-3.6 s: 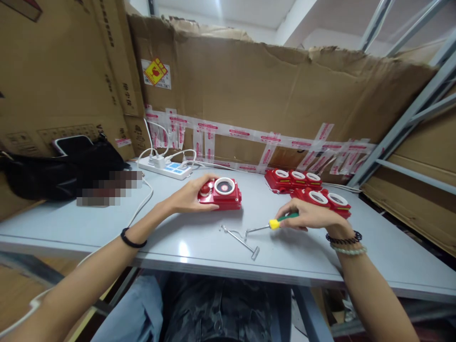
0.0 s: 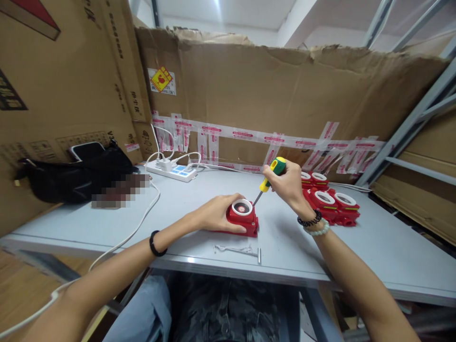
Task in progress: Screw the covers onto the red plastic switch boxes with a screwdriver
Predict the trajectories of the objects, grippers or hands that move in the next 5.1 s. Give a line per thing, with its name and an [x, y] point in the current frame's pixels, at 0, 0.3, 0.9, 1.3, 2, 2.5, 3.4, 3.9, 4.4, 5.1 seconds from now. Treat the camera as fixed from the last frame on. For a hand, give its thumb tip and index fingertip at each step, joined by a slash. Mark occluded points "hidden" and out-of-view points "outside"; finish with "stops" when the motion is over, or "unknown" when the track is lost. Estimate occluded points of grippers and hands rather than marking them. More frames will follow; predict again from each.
right hand: [265, 166]/[272, 176] [262, 167]/[270, 176] [255, 167]/[268, 156] [258, 176]/[251, 161] [256, 161]/[267, 169] [256, 169]/[263, 167] [257, 174]/[258, 163] [259, 169]/[261, 156] [260, 177]/[259, 162] [261, 165]/[260, 162]

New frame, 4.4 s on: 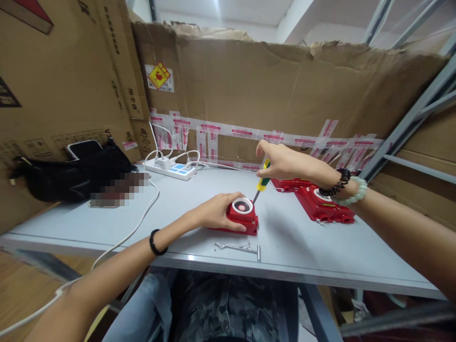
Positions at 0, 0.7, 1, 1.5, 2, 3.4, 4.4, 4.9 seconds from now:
green and yellow screwdriver: [263, 181] [264, 175] [291, 212] [277, 216] [279, 219] [275, 213] [270, 175] [265, 177]
right hand: [259, 175]/[258, 159] [261, 162]/[260, 159] [259, 196]/[262, 195] [255, 205]/[252, 204] [254, 204]/[256, 203] [257, 207]/[253, 203] [270, 151]/[268, 154] [263, 156]/[260, 158]

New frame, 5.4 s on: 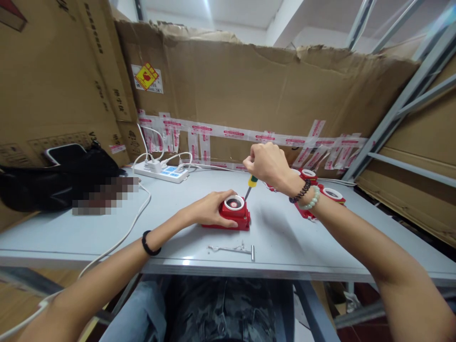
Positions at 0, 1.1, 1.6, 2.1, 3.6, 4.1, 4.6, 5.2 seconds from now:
green and yellow screwdriver: [253, 180] [253, 176] [252, 177] [251, 176] [256, 205] [271, 188] [269, 190] [264, 189]
left hand: [238, 227]/[240, 203] [238, 227]/[240, 203] [238, 228]/[240, 203] [238, 226]/[240, 203] [237, 242]/[235, 239] [225, 221]/[239, 199] [230, 221]/[243, 201] [230, 222]/[242, 201]
right hand: [252, 158]/[253, 160] [246, 162]/[248, 153] [248, 165]/[247, 152] [247, 166]/[246, 149] [257, 189]/[260, 173] [277, 170]/[284, 160] [274, 173]/[277, 166] [263, 173]/[265, 165]

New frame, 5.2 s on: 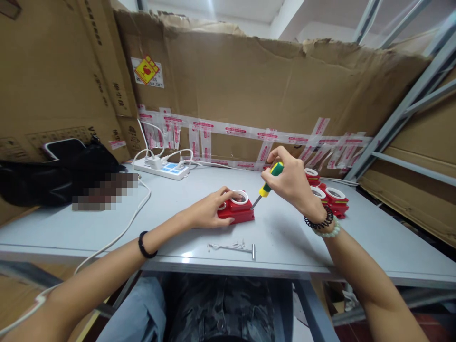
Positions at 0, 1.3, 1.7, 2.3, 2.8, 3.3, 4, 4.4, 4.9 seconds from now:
green and yellow screwdriver: [266, 187] [257, 186] [257, 185] [258, 185] [256, 185] [258, 183] stops
left hand: [230, 220]/[243, 200] [231, 220]/[242, 200] [231, 221]/[243, 201] [231, 221]/[243, 201] [235, 220]/[243, 201] [236, 216]/[244, 199] [236, 217]/[243, 189] [236, 217]/[241, 192] [236, 217]/[242, 192]
right hand: [266, 171]/[268, 162] [262, 177]/[252, 174] [251, 175]/[253, 170] [257, 182]/[253, 172] [254, 179]/[255, 171] [250, 169]/[255, 166] [256, 173]/[259, 161] [261, 180]/[258, 164] [258, 169]/[257, 156]

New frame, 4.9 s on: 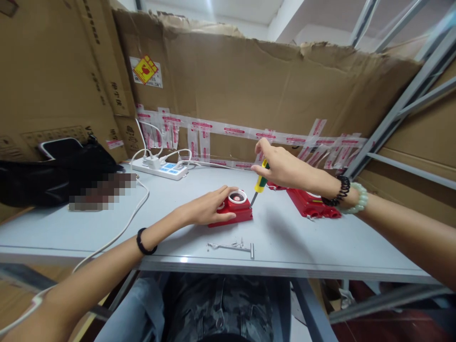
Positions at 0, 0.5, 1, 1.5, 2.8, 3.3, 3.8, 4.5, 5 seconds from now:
green and yellow screwdriver: [261, 182] [257, 180] [256, 182] [258, 182] [263, 173] [256, 187] [261, 185] [262, 174] [254, 183]
left hand: [235, 216]/[241, 192] [234, 216]/[241, 191] [235, 216]/[241, 191] [234, 217]/[241, 191] [235, 216]/[241, 191] [242, 225]/[239, 219] [237, 231]/[237, 230] [238, 205]/[232, 175] [233, 215]/[239, 181]
right hand: [257, 169]/[256, 156] [254, 169]/[254, 161] [255, 176]/[254, 167] [255, 173]/[258, 162] [263, 161]/[264, 146] [258, 176]/[257, 162] [264, 173]/[264, 159] [267, 162]/[269, 150] [255, 169]/[256, 157]

